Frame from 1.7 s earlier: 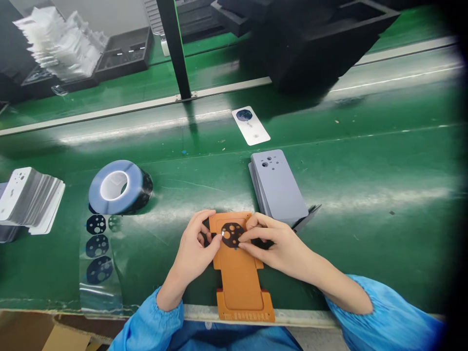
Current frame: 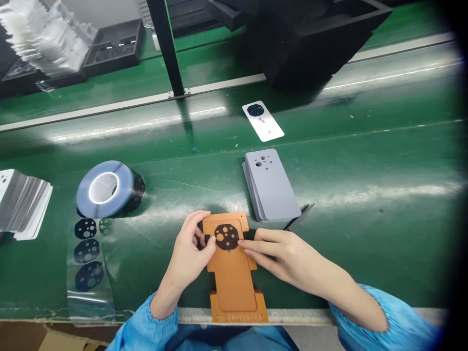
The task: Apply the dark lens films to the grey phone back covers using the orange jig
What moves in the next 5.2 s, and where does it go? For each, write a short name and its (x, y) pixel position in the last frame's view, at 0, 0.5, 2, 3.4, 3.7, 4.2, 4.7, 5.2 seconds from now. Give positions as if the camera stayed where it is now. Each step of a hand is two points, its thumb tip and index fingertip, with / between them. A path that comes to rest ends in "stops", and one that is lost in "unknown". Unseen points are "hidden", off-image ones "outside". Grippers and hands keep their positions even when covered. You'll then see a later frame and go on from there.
dark round lens film: (226, 237) (226, 237) (221, 242) hidden hidden hidden hidden (191, 199)
grey and white phone back cover: (273, 183) (273, 183) (246, 254) (238, 260) (237, 263) (236, 255) (221, 261) (201, 221)
left hand: (210, 239)/(211, 216) (210, 238)/(210, 216) (206, 243)/(209, 218) (225, 288)/(214, 247) (224, 286)/(217, 248) (217, 282)/(213, 251) (179, 292)/(191, 257) (149, 295)/(153, 254)
right hand: (252, 250)/(238, 246) (253, 248)/(239, 246) (246, 239)/(245, 214) (231, 250)/(218, 225) (234, 259)/(208, 235) (238, 265)/(227, 239) (228, 323)/(218, 282) (193, 264)/(190, 235)

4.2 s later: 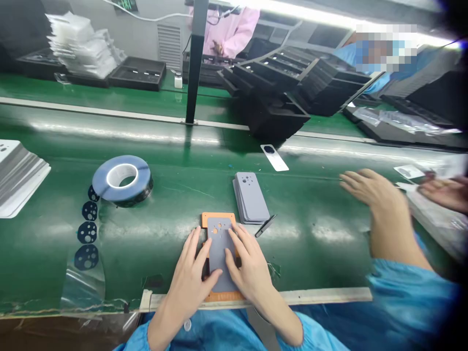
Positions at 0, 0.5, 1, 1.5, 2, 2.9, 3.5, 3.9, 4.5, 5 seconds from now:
dark round lens film: hidden hidden (186, 203) (205, 148) (214, 148) stops
grey and white phone back cover: (221, 254) (209, 258) (193, 224) (206, 156) (216, 157) stops
dark round lens film: (86, 257) (86, 257) (86, 257) (86, 257) (151, 238) (219, 230) (217, 231) (216, 232) (220, 233) (215, 235)
clear backing strip of lens films: (86, 246) (86, 246) (86, 246) (86, 246) (138, 233) (154, 231) stops
left hand: (212, 266)/(213, 238) (192, 260)/(195, 241) (167, 261)/(162, 236) (89, 268)/(63, 256) (145, 252)/(142, 231) (196, 264)/(196, 254) (217, 227)/(207, 229) (216, 230)/(207, 230) stops
right hand: (231, 250)/(226, 226) (232, 274)/(224, 250) (201, 242)/(197, 223) (207, 156)/(210, 153) (158, 233)/(146, 224) (234, 239)/(226, 242) (239, 235)/(226, 237) (239, 235)/(226, 237) (246, 238)/(233, 237) (243, 237)/(228, 238)

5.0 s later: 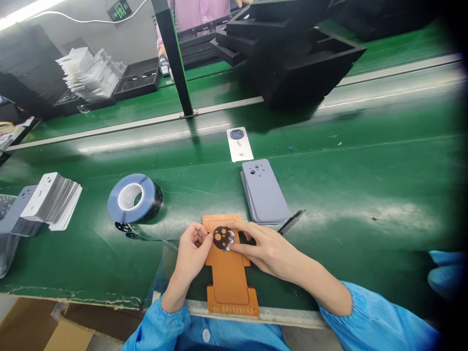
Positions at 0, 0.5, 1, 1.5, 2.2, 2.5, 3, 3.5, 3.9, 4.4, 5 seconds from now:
left hand: (212, 235)/(205, 238) (212, 237)/(205, 238) (213, 238)/(205, 238) (213, 238)/(206, 237) (214, 238)/(206, 237) (214, 238)/(206, 237) (214, 238)/(206, 237) (214, 238)/(206, 236) (214, 239)/(207, 236) (196, 254)/(198, 251) (179, 280)/(179, 273)
right hand: (246, 244)/(227, 246) (246, 242)/(229, 242) (247, 241)/(229, 242) (247, 241)/(230, 241) (247, 245)/(233, 242) (250, 247)/(235, 246) (250, 245)/(234, 240) (249, 240)/(232, 231) (249, 240)/(232, 233) (255, 180)/(252, 159) (257, 177)/(258, 160)

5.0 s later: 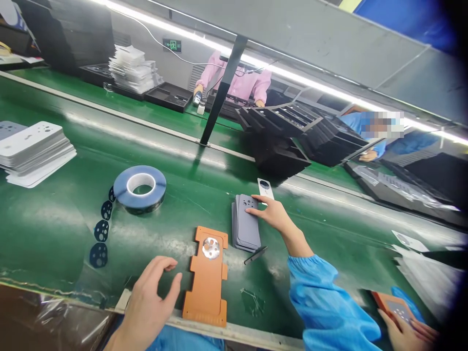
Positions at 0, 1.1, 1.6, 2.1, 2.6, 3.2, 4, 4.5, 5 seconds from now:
dark round lens film: (211, 248) (211, 248) hidden hidden hidden (185, 243) (214, 164) (225, 167) (225, 167)
grey and white phone back cover: (249, 221) (212, 279) (205, 277) (201, 278) (203, 275) (180, 271) (213, 172) (224, 175) (224, 175)
dark round lens film: (99, 255) (99, 255) (99, 255) (99, 255) (99, 255) (99, 255) (99, 255) (110, 245) (110, 244)
clear backing strip of lens films: (100, 244) (100, 244) (100, 244) (100, 244) (100, 244) (100, 244) (100, 244) (112, 232) (114, 232)
dark round lens film: (102, 231) (102, 231) (102, 231) (102, 231) (102, 231) (102, 231) (102, 231) (114, 221) (113, 220)
left hand: (174, 272)/(174, 266) (204, 283)/(195, 244) (202, 283)/(198, 246) (196, 279)/(197, 249) (198, 279)/(196, 246) (180, 259)/(176, 243) (96, 264)/(74, 242) (108, 256)/(115, 240) (108, 254)/(115, 239)
right hand: (247, 209)/(251, 197) (224, 250)/(227, 244) (218, 249)/(218, 234) (195, 272)/(200, 240) (209, 279)/(214, 252) (199, 291)/(197, 261) (210, 172)/(214, 170) unknown

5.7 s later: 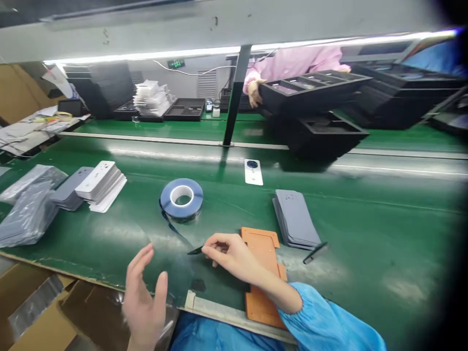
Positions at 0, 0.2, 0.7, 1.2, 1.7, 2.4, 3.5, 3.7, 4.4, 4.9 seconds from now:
dark round lens film: (196, 251) (236, 241) (263, 249) stops
grey and white phone back cover: (298, 217) (298, 217) (298, 217) (298, 217) (298, 217) (298, 217) (298, 217) (298, 217) (300, 219) (298, 258)
left hand: (165, 272)/(158, 254) (207, 288)/(216, 284) (248, 250)/(246, 243) (250, 249)/(248, 245) (252, 249)/(249, 246) (253, 249)/(249, 247) (250, 250)/(247, 246) (246, 251)/(247, 246) (208, 277)/(204, 271) (250, 276)/(243, 246)
right hand: (204, 248)/(204, 253) (243, 248)/(245, 251) (273, 253)/(272, 255) (276, 254)/(273, 255) (276, 253)/(283, 255) (277, 252)/(284, 256) (277, 253)/(283, 254) (290, 245)/(294, 247) (296, 204)/(299, 193) (303, 232)/(296, 213)

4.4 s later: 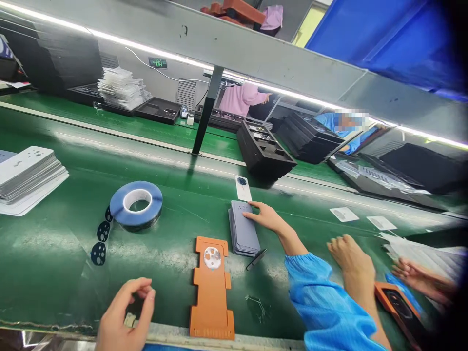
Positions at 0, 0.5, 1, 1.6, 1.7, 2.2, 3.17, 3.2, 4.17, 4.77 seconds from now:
dark round lens film: (212, 257) (212, 257) (212, 257) hidden hidden hidden (181, 263) (180, 261) hidden (200, 173)
grey and white phone back cover: (246, 227) (237, 264) (214, 285) (210, 279) (210, 278) (211, 280) (179, 289) (179, 290) hidden (203, 181)
clear backing strip of lens films: (99, 252) (99, 252) (99, 252) (99, 252) (99, 252) (99, 252) (99, 252) (99, 252) (99, 252) (134, 269)
dark round lens film: (99, 253) (99, 253) (99, 253) (99, 253) (99, 253) (99, 253) (99, 253) (99, 253) (99, 253) (144, 253)
left hand: (152, 291)/(149, 285) (196, 284)/(194, 254) (208, 300)/(199, 255) (202, 297)/(202, 256) (198, 296)/(202, 256) (204, 297)/(201, 256) (180, 272)/(183, 259) (179, 271)/(182, 258) (103, 274)/(100, 253) (135, 278)/(141, 247)
right hand: (244, 214)/(248, 204) (243, 240)/(241, 222) (222, 263)/(222, 251) (207, 282)/(206, 251) (199, 289)/(203, 254) (210, 284)/(212, 259) (200, 306)/(194, 280) (198, 307)/(193, 278) unknown

